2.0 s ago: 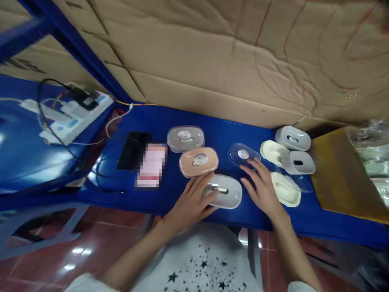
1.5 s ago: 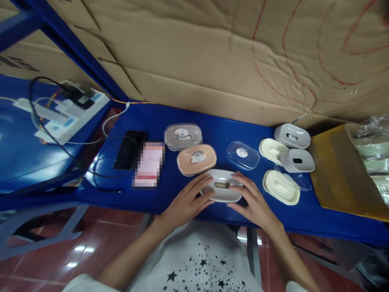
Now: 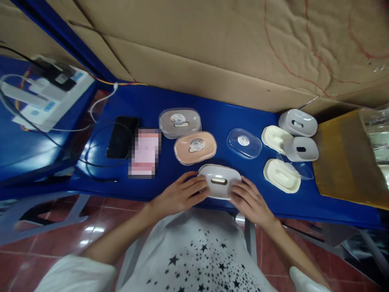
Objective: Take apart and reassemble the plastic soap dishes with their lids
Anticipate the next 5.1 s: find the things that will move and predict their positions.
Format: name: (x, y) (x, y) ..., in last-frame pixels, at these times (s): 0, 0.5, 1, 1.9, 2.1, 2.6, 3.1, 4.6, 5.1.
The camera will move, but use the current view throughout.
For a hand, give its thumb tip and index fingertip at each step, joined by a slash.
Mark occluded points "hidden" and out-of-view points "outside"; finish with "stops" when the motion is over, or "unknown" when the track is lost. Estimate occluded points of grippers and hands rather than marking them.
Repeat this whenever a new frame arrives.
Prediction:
gray slotted soap tray: (219, 181) (219, 178) (221, 175) (220, 177) (220, 178) (219, 178) (219, 177) (235, 130) (235, 130)
clear lid with sticker: (244, 144) (244, 144) (244, 144) (244, 144) (244, 144) (244, 144) (243, 145) (235, 128) (235, 128)
cream soap dish base: (282, 176) (282, 176) (282, 176) (282, 176) (282, 176) (282, 176) (282, 176) (286, 176) (263, 177)
left hand: (201, 192)/(209, 193) (204, 191)/(209, 189) (205, 189)/(212, 188) (204, 190)/(211, 189) (203, 190)/(211, 189) (203, 189)/(210, 188) (207, 191)/(210, 182) (210, 186)/(217, 175) (230, 198)/(237, 191)
right hand: (233, 199)/(225, 198) (229, 196)/(223, 185) (231, 193)/(225, 183) (230, 196)/(225, 185) (230, 194)/(225, 186) (226, 199)/(223, 188) (244, 159)/(247, 144) (258, 171)/(260, 153) (254, 194)/(244, 179)

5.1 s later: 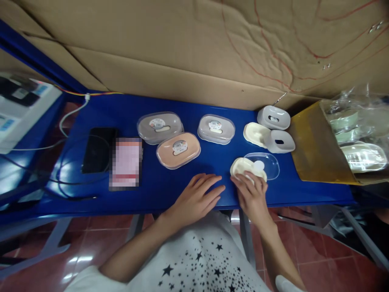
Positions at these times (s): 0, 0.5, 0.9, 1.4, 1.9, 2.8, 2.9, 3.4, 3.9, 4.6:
gray slotted soap tray: (280, 141) (280, 141) (280, 141) (277, 144) (258, 159) (210, 179) (210, 179) (209, 179) (208, 178) (209, 175)
clear lid with sticker: (262, 166) (255, 168) (259, 163) (244, 162) (244, 162) (244, 162) (247, 162) (210, 178) (208, 177) (210, 174)
cream soap dish base: (248, 171) (242, 178) (214, 178) (206, 177) (208, 178) hidden hidden hidden hidden hidden
left hand: (218, 196)/(225, 188) (224, 195)/(237, 186) (205, 194)/(208, 193) (194, 192)/(200, 186) (204, 197)/(207, 185) (196, 196)/(202, 186) (197, 196)/(203, 186) (197, 197)/(201, 187) (198, 195)/(199, 188) (196, 190)/(200, 180)
right hand: (242, 189)/(230, 176) (255, 182)/(251, 171) (260, 155)/(253, 147) (279, 158)/(279, 146) (260, 177)/(259, 168) (239, 178)/(242, 161) (247, 173)/(253, 156) (215, 197)/(220, 184) (216, 196)/(213, 184) (237, 170)/(238, 151)

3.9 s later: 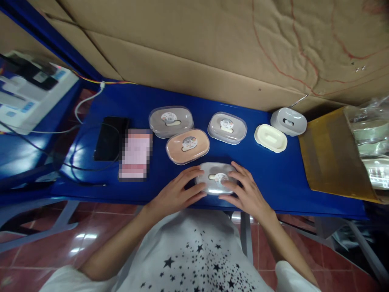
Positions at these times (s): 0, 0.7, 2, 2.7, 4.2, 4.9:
gray slotted soap tray: (216, 178) (218, 175) (221, 154) stops
gray slotted soap tray: (289, 122) (289, 122) (269, 170) (260, 174) (246, 180) (244, 183)
clear lid with sticker: (217, 178) (219, 174) (222, 153) stops
clear lid with sticker: hidden hidden (290, 125) (290, 125) (283, 153) (246, 182)
cream soap dish base: (270, 138) (270, 138) (248, 164) hidden hidden hidden
left hand: (203, 194)/(205, 187) (202, 188)/(207, 179) (244, 196)/(255, 190) (237, 187)/(246, 179) (222, 187)/(230, 185) (225, 193)/(230, 178)
right hand: (221, 197)/(220, 184) (245, 172)/(248, 153) (266, 184)/(262, 175) (258, 193)/(250, 181) (275, 164)/(283, 152) (246, 198)/(245, 185)

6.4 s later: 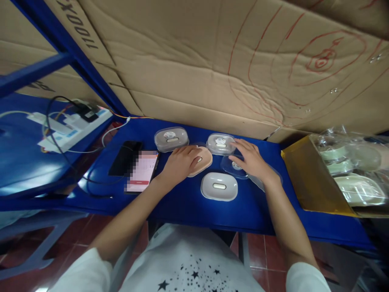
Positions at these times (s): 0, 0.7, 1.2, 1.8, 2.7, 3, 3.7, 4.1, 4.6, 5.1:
peach slotted soap tray: (197, 161) (199, 159) (202, 153) (201, 150) (205, 148) stops
gray slotted soap tray: (221, 145) (221, 145) (227, 144) (237, 141) (232, 139) stops
gray slotted soap tray: (267, 179) (267, 179) (267, 179) (267, 179) (267, 179) (267, 179) (265, 178) (273, 162) stops
darker gray slotted soap tray: (171, 140) (171, 140) (171, 140) (171, 140) (171, 140) (171, 140) (176, 137) (175, 132) (172, 135) (172, 135)
clear lid with sticker: (222, 143) (243, 144) (256, 146) stops
clear lid with sticker: (267, 178) (267, 178) (267, 178) (267, 178) (266, 174) (279, 180) (274, 175) stops
clear lid with sticker: (195, 157) (203, 135) stops
clear lid with sticker: (171, 137) (171, 137) (171, 137) (171, 137) (169, 131) (166, 129) stops
cream soap dish base: hidden hidden hidden hidden hidden hidden (184, 145) (184, 145) (183, 145) (182, 155)
left hand: (199, 157)/(203, 152) (199, 171)/(203, 165) (200, 162)/(203, 158) (198, 159)/(201, 156) (170, 133)/(169, 126) (173, 132)/(174, 127) (178, 143)/(177, 139) (180, 139)/(182, 133) (180, 154)/(180, 152) (184, 170)/(188, 163)
right hand: (230, 157)/(229, 144) (241, 148)/(237, 143) (223, 155)/(221, 147) (240, 145)/(234, 138) (263, 189)/(266, 171) (275, 183)/(272, 172) (263, 191)/(261, 181) (266, 171)/(265, 164) (250, 197)/(251, 187) (219, 212)/(218, 192)

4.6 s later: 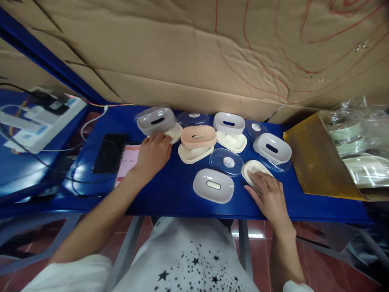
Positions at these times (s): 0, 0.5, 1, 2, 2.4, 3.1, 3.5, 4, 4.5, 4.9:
peach slotted soap tray: (198, 136) (198, 136) (198, 136) (203, 143) (195, 143) stops
gray slotted soap tray: (213, 186) (212, 185) (232, 159) (239, 148) (239, 148) (235, 153) (215, 188) (208, 191) (204, 192) (206, 197)
clear lid with sticker: (226, 162) (226, 162) (226, 162) (226, 162) (226, 162) (226, 162) (226, 162) (226, 162) (224, 166) (206, 195)
cream soap dish base: (257, 174) (262, 178) (262, 178) (262, 179) (260, 182) (264, 184) stops
cream soap dish base: (172, 134) (170, 146) (165, 146) stops
left hand: (170, 145)/(171, 143) (174, 163)/(179, 154) (207, 211)/(210, 197) (197, 157)/(198, 153) (192, 157)/(193, 153) (205, 204)/(209, 195) (202, 210)/(206, 197) (195, 204)/(199, 199) (196, 202)/(198, 189) (195, 213)/(196, 199)
right hand: (249, 186)/(250, 175) (216, 203)/(213, 184) (233, 175)/(227, 161) (257, 191)/(249, 183) (265, 180)/(263, 168) (241, 167)/(232, 158) (225, 208)/(212, 200) (218, 205)/(212, 192) (231, 182)/(234, 170) (215, 214)/(217, 207)

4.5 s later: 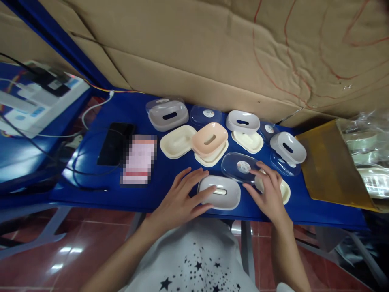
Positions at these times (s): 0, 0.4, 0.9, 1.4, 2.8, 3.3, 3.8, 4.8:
peach slotted soap tray: (210, 140) (210, 140) (210, 140) (210, 140) (203, 178) (203, 179) (202, 180) (205, 176)
gray slotted soap tray: (219, 192) (219, 197) (219, 197) (234, 179) (247, 159) stops
clear lid with sticker: (240, 167) (220, 196) (220, 196) (235, 179) (248, 159) stops
cream soap dish base: (178, 141) (178, 141) (178, 141) (178, 141) (178, 141) (181, 141) (189, 151) (188, 142)
left hand: (210, 202)/(214, 189) (207, 213)/(210, 199) (209, 211)/(211, 198) (213, 188)/(217, 175) (194, 197)/(199, 192) (180, 157)/(182, 145) (184, 172)/(186, 168) (194, 187)/(200, 179)
right hand: (245, 184)/(249, 172) (227, 215)/(230, 208) (227, 213)/(229, 206) (240, 196)/(244, 188) (221, 189)/(211, 178) (220, 200)/(214, 187) (217, 197)/(212, 183) (287, 172)/(293, 164)

